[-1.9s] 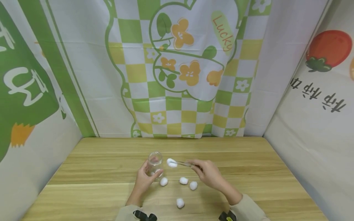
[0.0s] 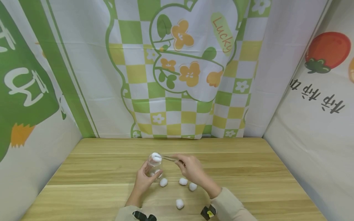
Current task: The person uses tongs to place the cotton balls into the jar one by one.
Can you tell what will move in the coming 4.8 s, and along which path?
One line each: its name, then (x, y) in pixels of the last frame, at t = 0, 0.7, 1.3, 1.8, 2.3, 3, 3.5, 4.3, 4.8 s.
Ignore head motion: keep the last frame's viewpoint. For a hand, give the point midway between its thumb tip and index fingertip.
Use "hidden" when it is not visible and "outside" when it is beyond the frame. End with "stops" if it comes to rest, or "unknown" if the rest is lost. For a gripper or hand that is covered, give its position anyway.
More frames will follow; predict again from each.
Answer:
metal tongs: (170, 158) (169, 158) (169, 160) (170, 160) (173, 160) (176, 164) (178, 169) (178, 178) (176, 181)
white cotton ball: (157, 157) (155, 158) (155, 160) (156, 172) stops
right hand: (168, 158) (166, 158) (166, 159) (168, 161) (171, 160) (173, 164) (175, 169) (175, 178) (175, 180)

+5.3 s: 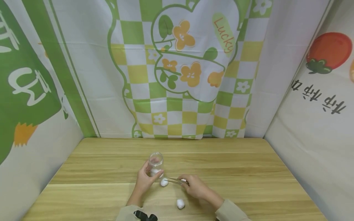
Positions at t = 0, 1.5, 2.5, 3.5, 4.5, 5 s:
metal tongs: (176, 180) (175, 183) (184, 173) (184, 165) (179, 160) (178, 159)
white cotton ball: (164, 182) (163, 184) (171, 173) (170, 164) (165, 159) (164, 159)
right hand: (175, 180) (175, 181) (182, 173) (183, 166) (178, 160) (177, 160)

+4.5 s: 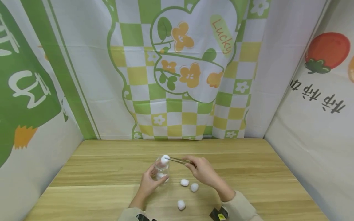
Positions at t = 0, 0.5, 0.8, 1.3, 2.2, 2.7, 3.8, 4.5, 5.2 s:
metal tongs: (179, 161) (178, 160) (177, 162) (178, 164) (179, 164) (180, 164) (187, 171) (192, 180) (191, 191)
white cotton ball: (165, 160) (164, 160) (163, 161) (164, 163) (164, 173) (164, 173) hidden hidden hidden
right hand: (178, 161) (177, 161) (176, 162) (176, 164) (177, 165) (179, 165) (185, 171) (185, 179) (187, 189)

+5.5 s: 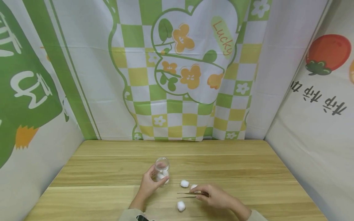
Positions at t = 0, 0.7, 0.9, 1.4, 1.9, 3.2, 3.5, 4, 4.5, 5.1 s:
metal tongs: (192, 195) (193, 200) (193, 201) (192, 202) (192, 203) (192, 191) (193, 186) (192, 178) (189, 173) (186, 168)
white cotton ball: (181, 206) (181, 206) (181, 206) (181, 207) (181, 207) (180, 194) (180, 189) (179, 180) (176, 174) (173, 169)
right hand: (187, 193) (189, 198) (189, 199) (189, 200) (189, 200) (189, 189) (190, 186) (189, 178) (187, 172) (184, 167)

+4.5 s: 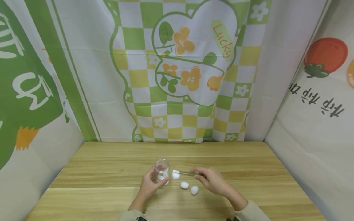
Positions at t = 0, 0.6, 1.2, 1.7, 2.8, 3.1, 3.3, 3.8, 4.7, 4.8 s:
metal tongs: (189, 174) (186, 169) (183, 166) (181, 164) (176, 163) (175, 164) (176, 165) (177, 167) (181, 167) (182, 167)
white cotton ball: (176, 175) (173, 170) (170, 167) (168, 165) (163, 164) (163, 164) (163, 166) (163, 167) (164, 174) (164, 174)
right hand: (187, 173) (184, 168) (182, 166) (179, 164) (174, 163) (174, 164) (173, 165) (175, 166) (180, 167) (181, 168)

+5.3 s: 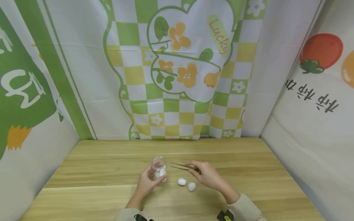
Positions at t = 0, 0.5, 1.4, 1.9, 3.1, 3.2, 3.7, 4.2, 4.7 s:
metal tongs: (185, 167) (189, 168) (192, 174) (193, 177) (192, 179) (192, 179) (192, 181) (191, 182) (191, 178)
right hand: (181, 167) (186, 168) (189, 173) (189, 177) (191, 178) (191, 179) (190, 180) (190, 181) (189, 178)

